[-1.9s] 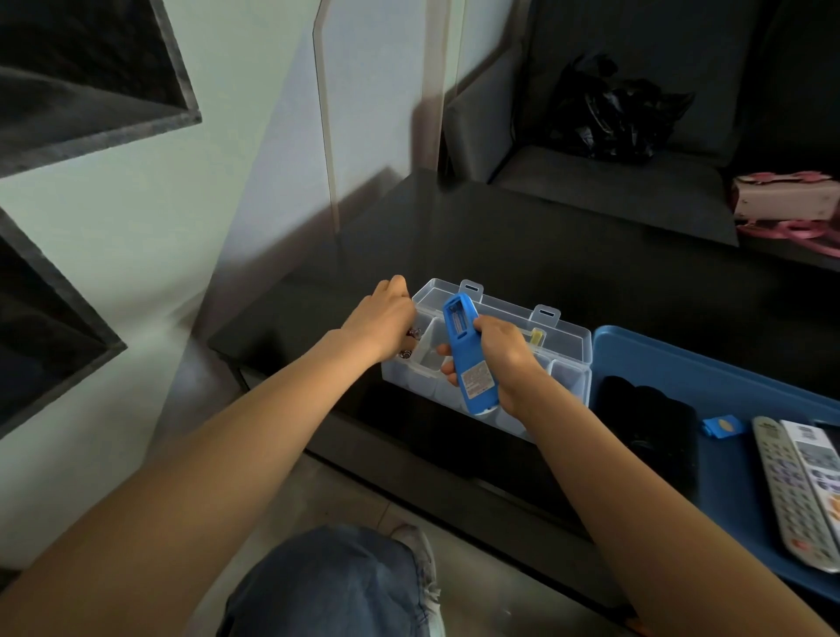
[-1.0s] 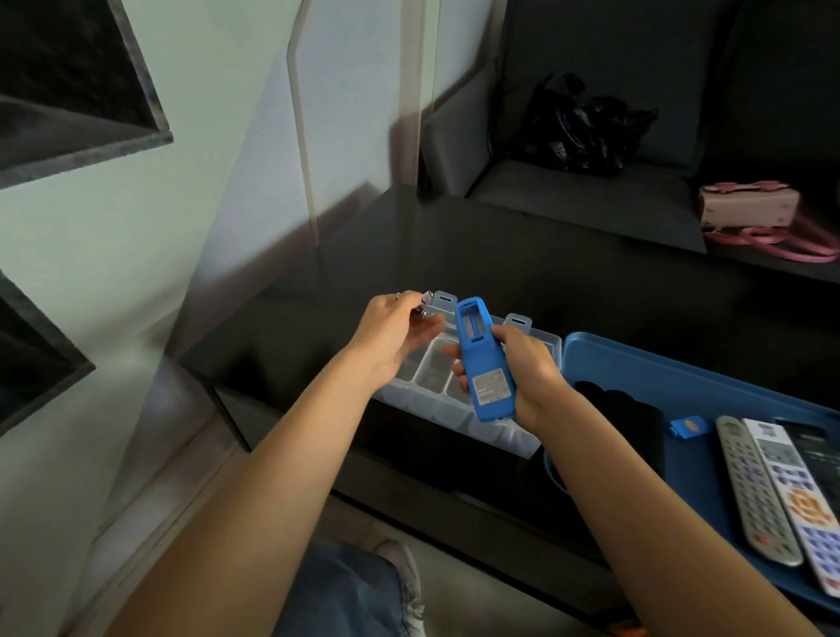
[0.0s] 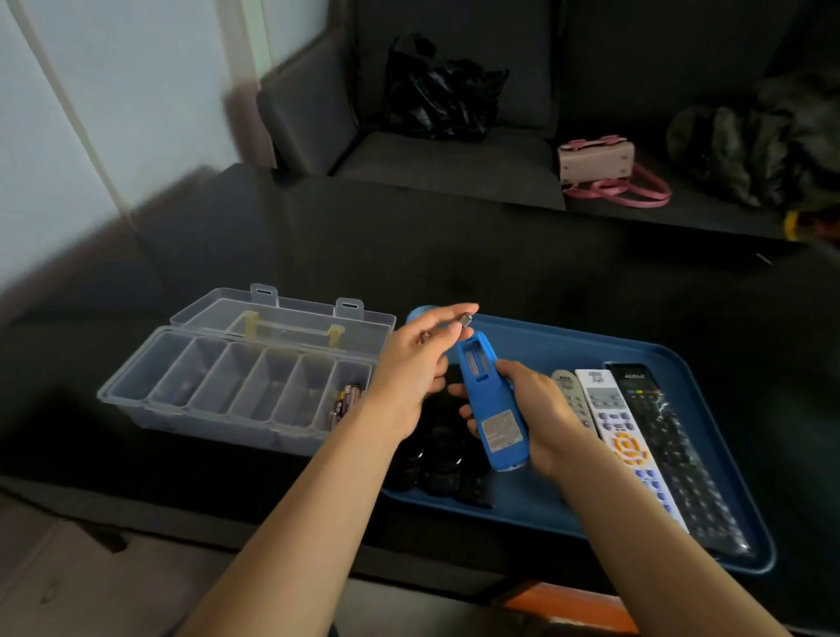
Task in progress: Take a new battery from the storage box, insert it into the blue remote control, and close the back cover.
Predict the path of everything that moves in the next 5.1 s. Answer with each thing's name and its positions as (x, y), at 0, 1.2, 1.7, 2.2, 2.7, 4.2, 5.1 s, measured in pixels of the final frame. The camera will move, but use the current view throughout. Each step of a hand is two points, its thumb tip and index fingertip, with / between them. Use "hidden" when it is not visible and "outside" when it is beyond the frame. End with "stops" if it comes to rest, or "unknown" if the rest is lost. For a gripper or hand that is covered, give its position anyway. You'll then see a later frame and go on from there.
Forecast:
blue remote control with white face: (492, 401) (512, 395) (508, 396) (515, 396) (515, 390) stops
dark blue battery with silver end: (463, 322) (486, 344) (486, 340) (504, 350) (505, 342) stops
dark blue battery with silver end: (427, 336) (447, 333) (464, 338) hidden hidden (502, 342) (502, 342)
left hand: (457, 323)/(478, 306) (490, 330)/(486, 323) (491, 341)/(488, 328) (487, 358)/(493, 334) (488, 334)/(501, 328) (508, 354)/(511, 335) (498, 330)/(505, 307)
right hand: (494, 363)/(463, 368) (512, 347)/(483, 344) (507, 350)/(481, 353) (518, 351)/(501, 358) (505, 339)/(490, 352) (519, 344)/(491, 362) (513, 341)/(493, 353)

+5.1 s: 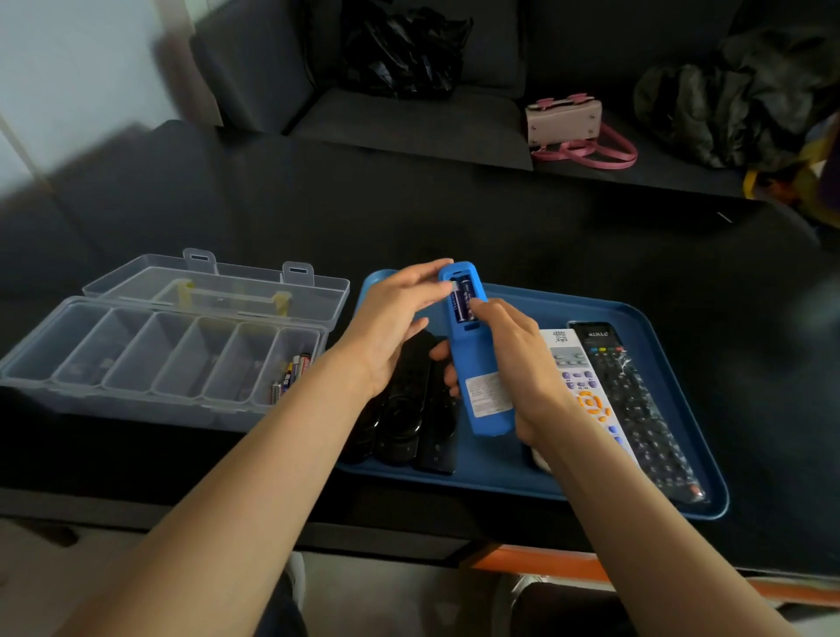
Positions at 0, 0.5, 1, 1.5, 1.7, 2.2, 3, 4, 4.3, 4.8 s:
blue remote control with white face: (476, 349) (534, 365) (561, 366) (520, 343) (505, 340) (498, 337) (508, 336) (518, 376) (501, 412) (496, 409)
blue battery cover: hidden (489, 354) (505, 334) (503, 281) (498, 288) (494, 285) (502, 283) hidden hidden hidden
dark blue battery with silver end: (467, 298) (521, 316) (549, 316) (514, 298) hidden hidden hidden hidden hidden hidden
dark blue battery with silver end: (458, 301) (512, 318) (538, 318) (506, 299) hidden hidden hidden hidden hidden hidden
black remote in plastic wrap: (635, 410) (635, 410) (635, 410) (635, 410) (635, 410) (635, 410) (635, 410) (635, 410) (635, 410) (653, 419)
left hand: (453, 287)/(461, 263) (467, 320)/(476, 311) (475, 322)/(475, 338) (477, 288)/(480, 266) (492, 300)/(492, 277) (487, 311)/(490, 282) (491, 312)/(494, 270) (461, 337)/(498, 293) (467, 369)/(500, 339) (522, 394)/(500, 337)
right hand: (469, 298)/(448, 313) (525, 325)/(504, 327) (559, 315)/(527, 331) (526, 305)/(495, 310) (509, 302)/(477, 301) (505, 297)/(472, 295) (515, 293)/(476, 295) (505, 338)/(517, 325) (497, 358)/(509, 360) (525, 379)/(529, 332)

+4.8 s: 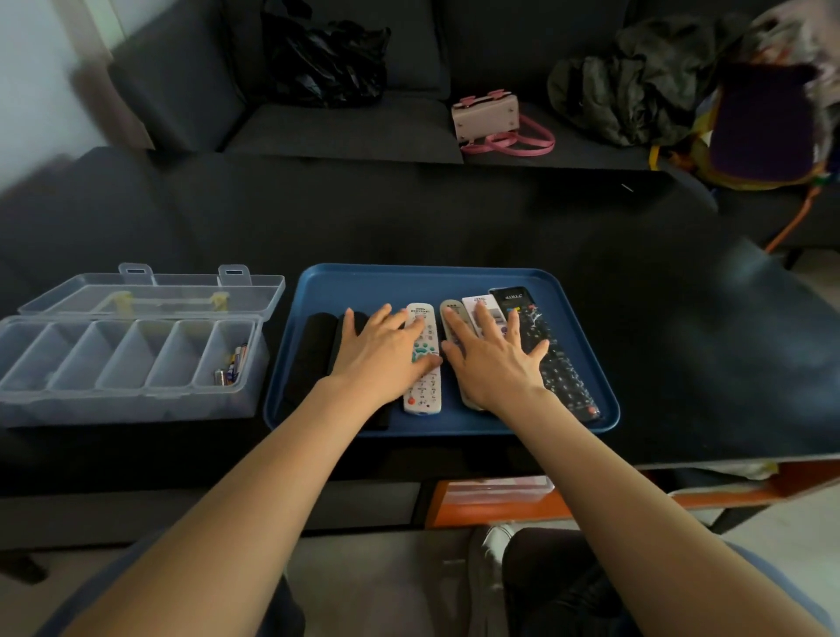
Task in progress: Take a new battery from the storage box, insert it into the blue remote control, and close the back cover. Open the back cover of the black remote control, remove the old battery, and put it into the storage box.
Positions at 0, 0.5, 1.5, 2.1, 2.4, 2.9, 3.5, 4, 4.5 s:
slim black remote control: (379, 387) (379, 387) (379, 387) (363, 323) (391, 320) (367, 325) (359, 329) (416, 326) (403, 330)
black battery cover: hidden hidden hidden hidden (361, 266) (316, 278) (310, 277) (372, 338) (361, 340)
purple and black battery: hidden hidden hidden hidden hidden hidden hidden (389, 282) (371, 285)
purple and black battery: hidden hidden hidden hidden hidden hidden hidden (399, 277) (381, 280)
black remote in plastic wrap: (547, 355) (534, 349) (509, 348) stops
left hand: (443, 352)/(423, 309) (428, 344)/(425, 311) (334, 347)/(348, 317) (374, 304)/(378, 306) (370, 288)/(377, 280) (330, 268)/(333, 249) (323, 270)/(323, 252) (367, 335)/(374, 325) (376, 292)/(366, 253)
right hand: (447, 341)/(448, 301) (447, 343)/(446, 300) (357, 348)/(370, 299) (381, 271)/(382, 260) (377, 275)/(366, 289) (343, 292)/(334, 313) (334, 296)/(331, 313) (411, 293)/(389, 312) (396, 296)/(369, 315)

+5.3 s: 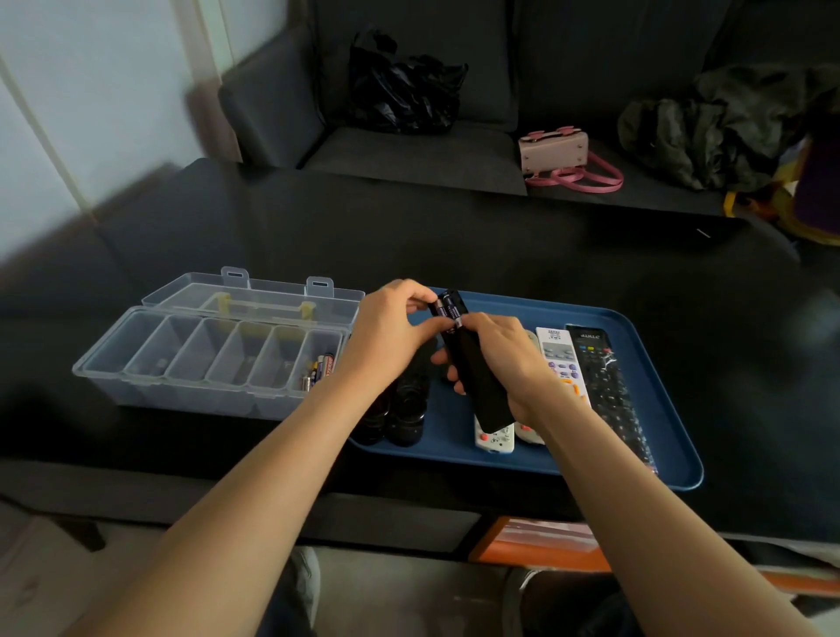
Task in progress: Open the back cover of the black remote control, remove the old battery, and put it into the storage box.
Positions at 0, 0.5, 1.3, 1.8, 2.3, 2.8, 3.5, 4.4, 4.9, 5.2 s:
slim black remote control: (472, 361) (469, 368) (463, 368) (430, 362) (373, 361) (371, 364) (378, 364) (336, 343) (201, 351) (198, 355)
purple and black battery: (442, 310) (439, 326) (435, 325) (356, 311) hidden hidden hidden hidden hidden hidden
purple and black battery: (453, 309) (448, 324) (444, 320) (413, 312) (352, 310) (350, 312) (355, 311) (255, 322) hidden hidden
left hand: (448, 315)/(436, 293) (441, 306)/(429, 306) (432, 303)/(424, 303) (364, 287)/(358, 287) (341, 314)/(336, 280) (352, 308)/(343, 275) (317, 342)/(358, 309) (262, 317)/(259, 309) (138, 345)/(142, 328) (152, 363)/(155, 335)
right hand: (463, 316)/(439, 333) (453, 320)/(434, 336) (452, 320)/(435, 336) (421, 320)/(399, 340) (367, 322)/(334, 346) (363, 320)/(335, 343) (368, 321)/(336, 343) (334, 306)/(309, 322) (201, 315)/(166, 338) (196, 319)/(169, 340)

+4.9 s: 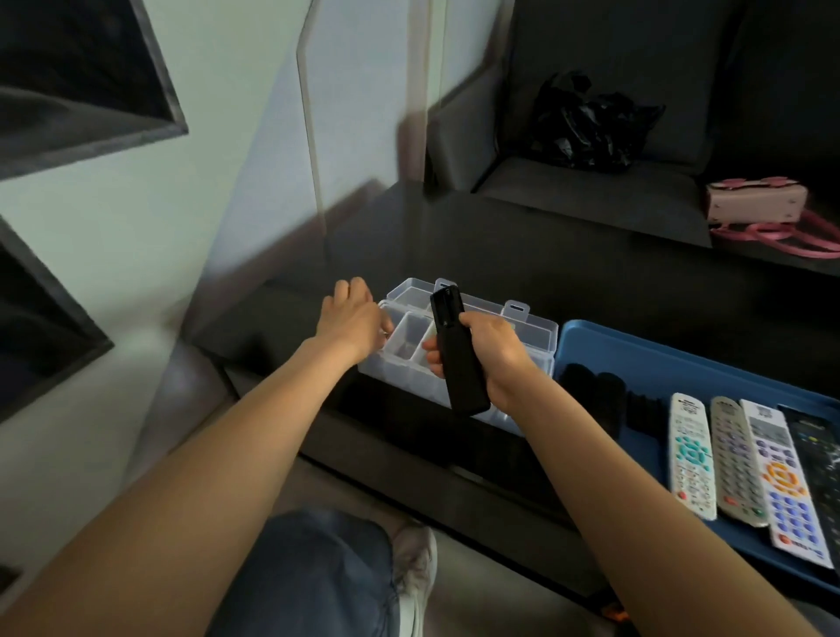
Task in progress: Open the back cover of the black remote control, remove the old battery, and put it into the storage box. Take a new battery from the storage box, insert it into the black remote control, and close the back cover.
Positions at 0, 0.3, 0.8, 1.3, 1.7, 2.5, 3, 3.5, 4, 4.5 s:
slim black remote control: (459, 351) (450, 352) (441, 352) (436, 352) (439, 351) (561, 379) (626, 390) (645, 388) (638, 397) (641, 403)
dark blue battery with silver end: hidden hidden hidden hidden hidden (532, 328) (605, 344) (624, 341) (617, 350) (619, 359)
dark blue battery with silver end: hidden hidden hidden hidden hidden (503, 300) (576, 321) (613, 345) (596, 326) (627, 338)
left hand: (387, 330)/(386, 317) (384, 345)/(382, 323) (382, 336)/(387, 333) (385, 309)/(383, 308) (382, 332)/(380, 321) (533, 311)/(530, 309) (612, 327)/(594, 326) (640, 342)/(623, 322) (603, 322)/(610, 325) (637, 333)/(644, 323)
right hand: (459, 322)/(431, 333) (449, 323)/(425, 335) (439, 323)/(419, 333) (435, 322)/(412, 333) (438, 320)/(418, 329) (555, 334)/(528, 346) (624, 347)/(597, 358) (641, 346)/(617, 355) (633, 357)/(607, 372) (635, 358)/(605, 374)

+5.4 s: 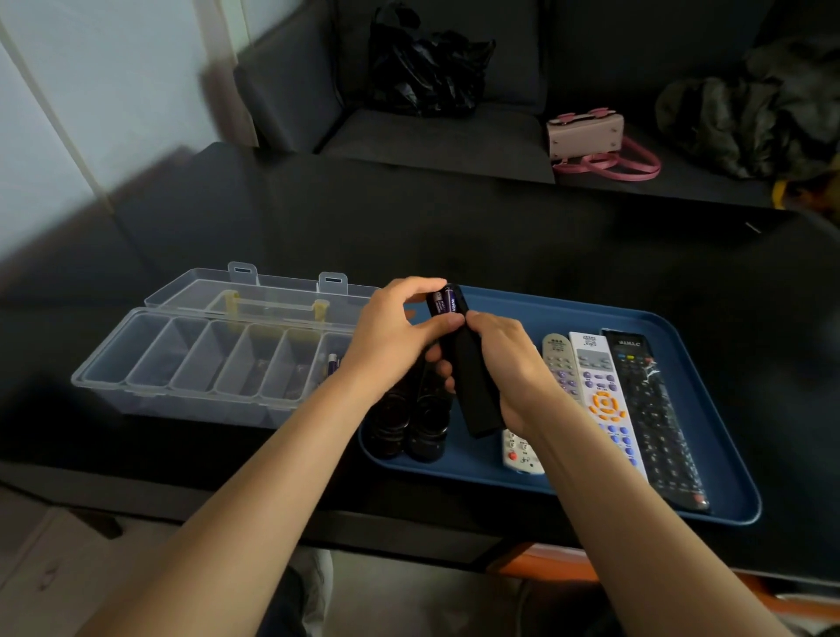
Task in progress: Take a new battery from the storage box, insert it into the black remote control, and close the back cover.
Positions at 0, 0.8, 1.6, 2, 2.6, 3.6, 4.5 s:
slim black remote control: (466, 360) (485, 366) (536, 371) (536, 372) (533, 369) (521, 388) (510, 376)
black battery cover: (483, 369) (483, 369) (483, 369) (485, 338) (496, 349) (473, 344) (479, 324)
dark blue battery with silver end: (438, 303) (454, 305) (518, 320) (518, 321) (510, 317) hidden hidden
dark blue battery with silver end: (449, 301) (466, 301) (527, 316) (527, 319) (521, 315) hidden hidden
left hand: (458, 312)/(448, 276) (481, 317)/(468, 285) (482, 380)/(492, 341) (497, 367)/(494, 303) (510, 366)/(527, 349) (469, 354)/(502, 309) (486, 325)/(482, 303)
right hand: (467, 313)/(429, 328) (491, 297)/(447, 334) (537, 322)/(514, 342) (535, 325)/(512, 340) (528, 325)/(500, 338) (491, 342)/(484, 369) (501, 320)/(479, 346)

